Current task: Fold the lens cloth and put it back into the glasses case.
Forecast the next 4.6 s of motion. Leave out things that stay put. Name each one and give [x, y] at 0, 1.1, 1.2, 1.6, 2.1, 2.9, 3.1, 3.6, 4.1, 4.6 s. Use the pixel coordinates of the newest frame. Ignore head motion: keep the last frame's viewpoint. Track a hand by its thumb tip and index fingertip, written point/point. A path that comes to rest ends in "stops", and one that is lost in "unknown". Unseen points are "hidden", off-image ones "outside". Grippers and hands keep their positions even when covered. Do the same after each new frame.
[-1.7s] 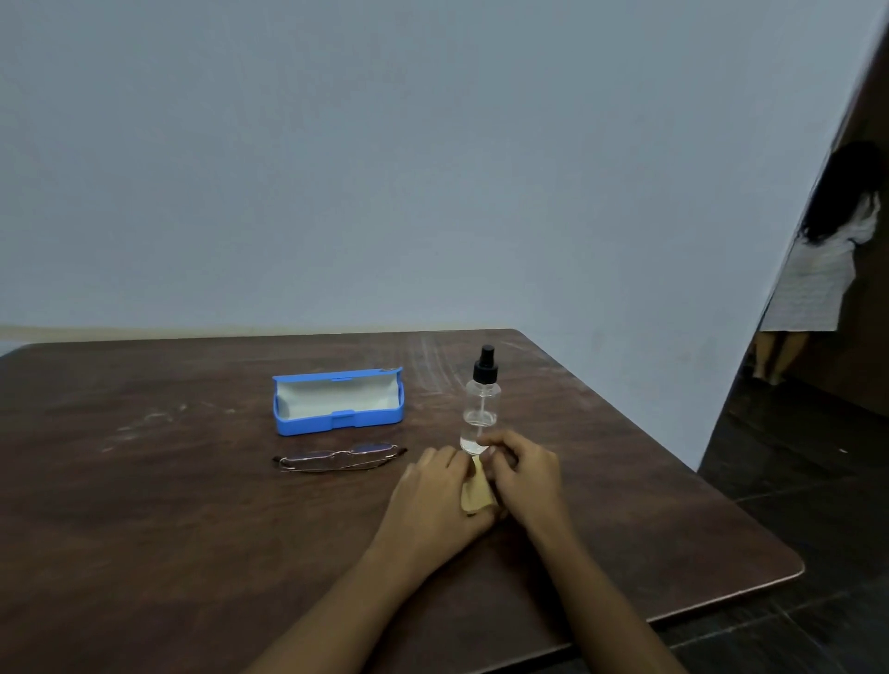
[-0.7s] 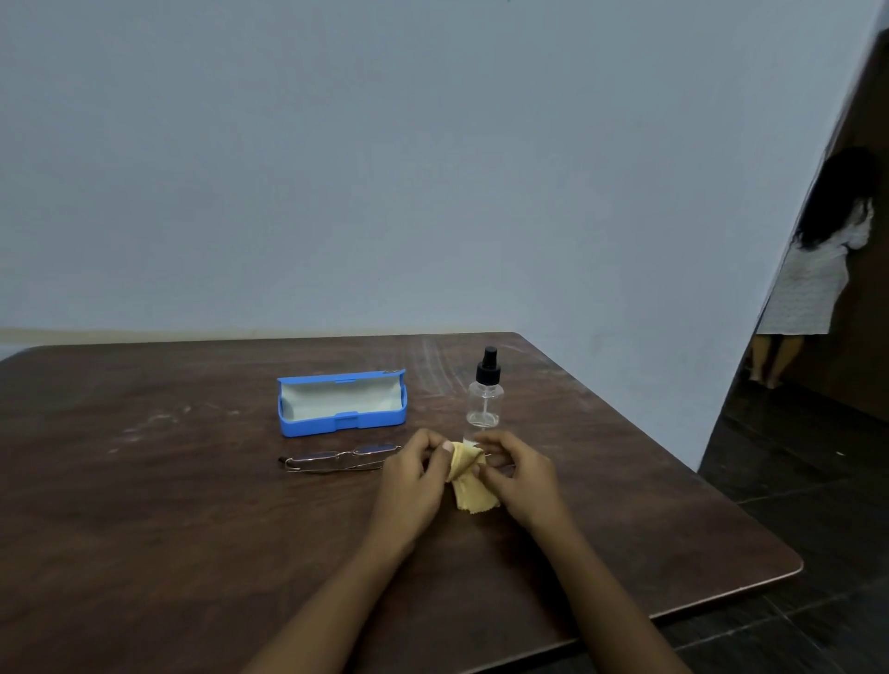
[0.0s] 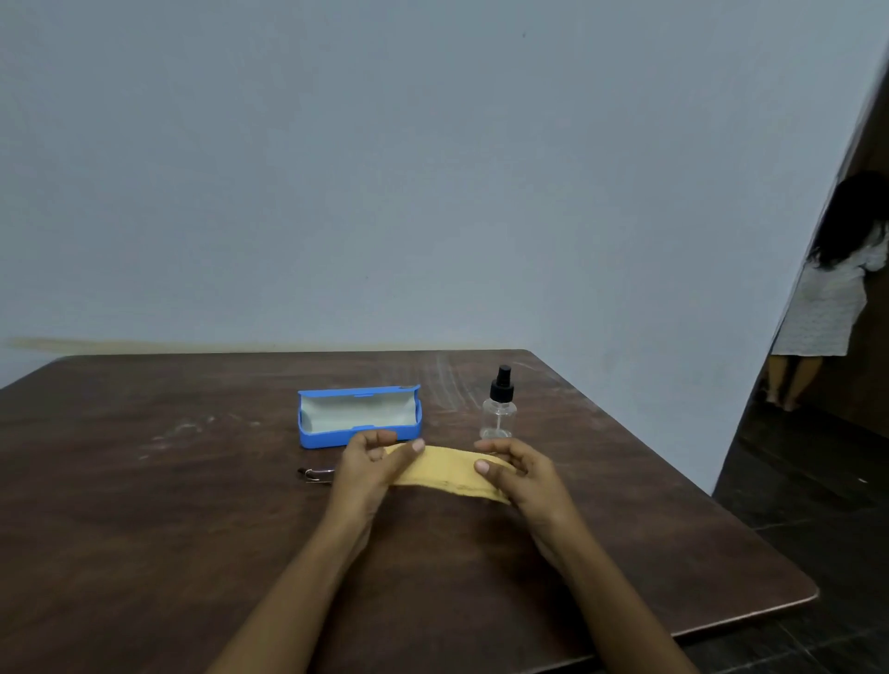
yellow lens cloth: [449, 470] [344, 399] [345, 398] [348, 397] [350, 395] [349, 402] [348, 403] [350, 405] [349, 405] [340, 420]
left hand: [419, 439]/[401, 433] [317, 405]/[301, 399] [315, 406]/[294, 407] [316, 401]/[315, 394] [312, 401]/[313, 397] [317, 405]/[321, 405] [315, 409]/[321, 408] [313, 415]/[314, 411] [315, 408]/[311, 420] [312, 408]/[312, 414]
right hand: [473, 463]/[472, 447] [402, 410]/[417, 392] [401, 414]/[415, 401] [413, 403]/[405, 397] [412, 411]/[399, 396] [404, 406]/[398, 403] [402, 406]/[396, 410] [408, 404]/[399, 395] [402, 397]/[400, 405] [403, 394]/[398, 406]

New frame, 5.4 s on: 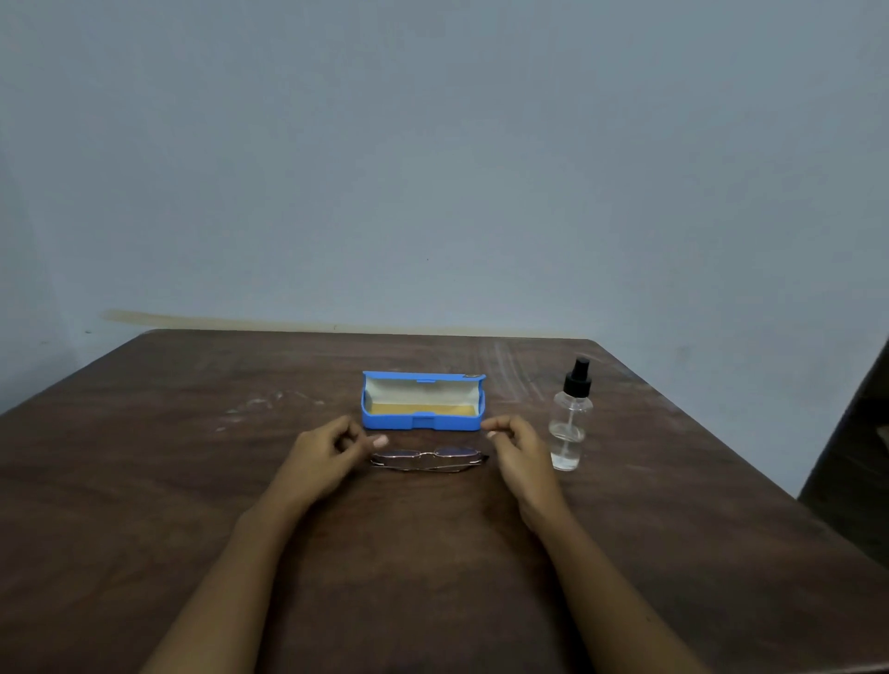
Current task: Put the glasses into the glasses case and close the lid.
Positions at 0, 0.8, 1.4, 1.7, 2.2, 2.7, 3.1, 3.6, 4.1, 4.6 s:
wire-frame glasses: [428, 459] [427, 443] [454, 409] [458, 412] [460, 405] [458, 396] [449, 407] [446, 415] [434, 417] [421, 421]
left hand: [386, 441]/[367, 452] [382, 449]/[377, 456] [406, 429]/[407, 439] [409, 426]/[408, 445] [420, 426]/[403, 445] [377, 425]/[390, 406] [387, 430]/[404, 414] [398, 435]/[411, 419] [380, 429]/[379, 421] [361, 422]/[363, 414]
right hand: [492, 433]/[479, 427] [483, 436]/[485, 434] [436, 428]/[435, 432] [434, 430]/[431, 424] [447, 421]/[440, 428] [480, 415]/[470, 398] [484, 410]/[472, 405] [477, 415]/[469, 410] [480, 422]/[475, 405] [482, 426]/[475, 413]

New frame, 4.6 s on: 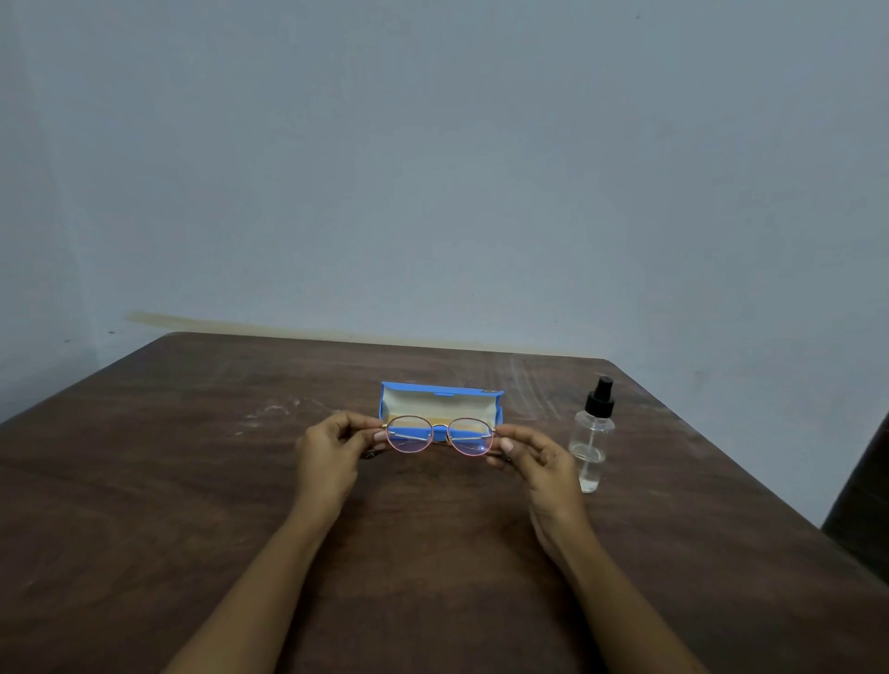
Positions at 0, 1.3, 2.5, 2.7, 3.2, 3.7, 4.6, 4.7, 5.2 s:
wire-frame glasses: [440, 435] [442, 411] [440, 413] [440, 413] [440, 413] [440, 413] hidden hidden hidden
left hand: [379, 433]/[383, 425] [392, 405]/[391, 397] [394, 405]/[395, 403] [393, 404]/[393, 401] [390, 402]/[392, 396] [387, 374]/[402, 379] [412, 400]/[410, 383] [413, 401]/[414, 386] [416, 403]/[410, 390]
right hand: [501, 442]/[495, 429] [488, 410]/[489, 401] [485, 412]/[481, 408] [484, 414]/[480, 409] [504, 403]/[493, 405] [505, 375]/[479, 386] [481, 404]/[476, 399] [481, 404]/[471, 393] [468, 406]/[468, 394]

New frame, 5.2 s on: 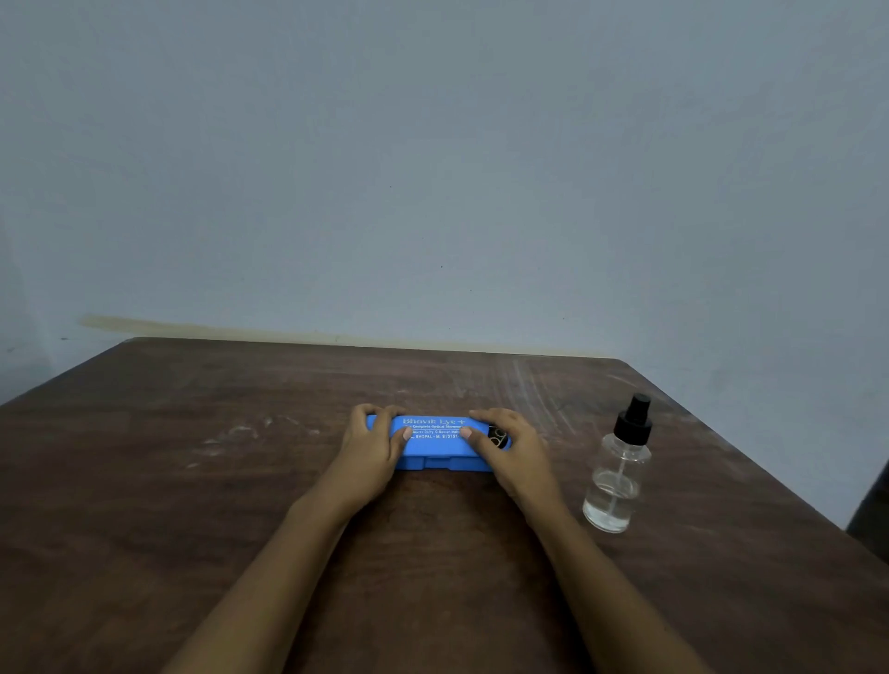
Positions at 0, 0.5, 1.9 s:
blue glasses case: [440, 442] [438, 443] [445, 480]
left hand: [407, 422]/[401, 405] [406, 425]/[400, 408] [391, 475]/[359, 432]
right hand: [468, 426]/[469, 410] [463, 430]/[471, 412] [537, 466]/[533, 443]

